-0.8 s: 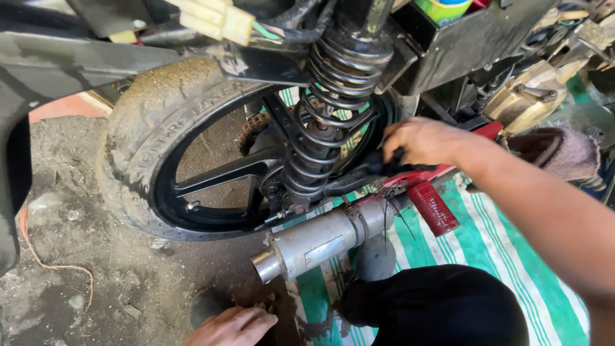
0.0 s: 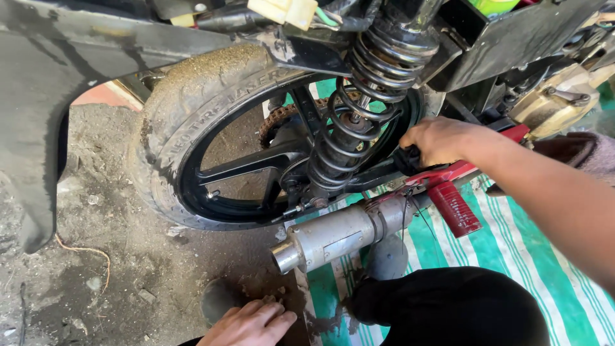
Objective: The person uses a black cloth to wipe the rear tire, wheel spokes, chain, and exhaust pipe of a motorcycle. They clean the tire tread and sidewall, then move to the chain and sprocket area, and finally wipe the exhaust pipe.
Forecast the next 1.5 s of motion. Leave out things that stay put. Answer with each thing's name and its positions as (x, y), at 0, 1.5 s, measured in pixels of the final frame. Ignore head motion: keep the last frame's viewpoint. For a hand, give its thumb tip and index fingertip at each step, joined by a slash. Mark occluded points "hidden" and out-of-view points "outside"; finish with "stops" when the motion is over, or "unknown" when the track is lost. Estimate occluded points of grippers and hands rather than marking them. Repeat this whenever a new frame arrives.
black cloth: (406, 159) (388, 161)
right hand: (421, 167)/(398, 146) (400, 178)/(385, 154)

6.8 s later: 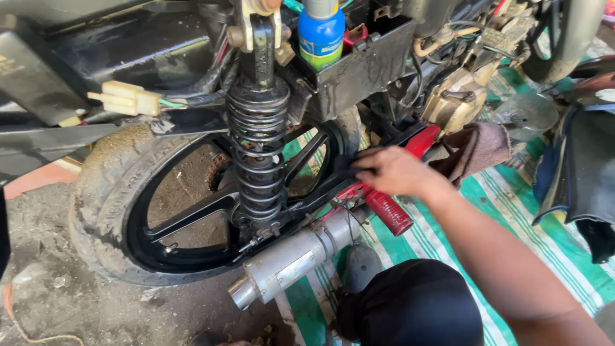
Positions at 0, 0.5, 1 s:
black cloth: (350, 168) (387, 149) (463, 182)
right hand: (359, 174)/(353, 169) (402, 146)/(395, 140) (497, 171)/(480, 148)

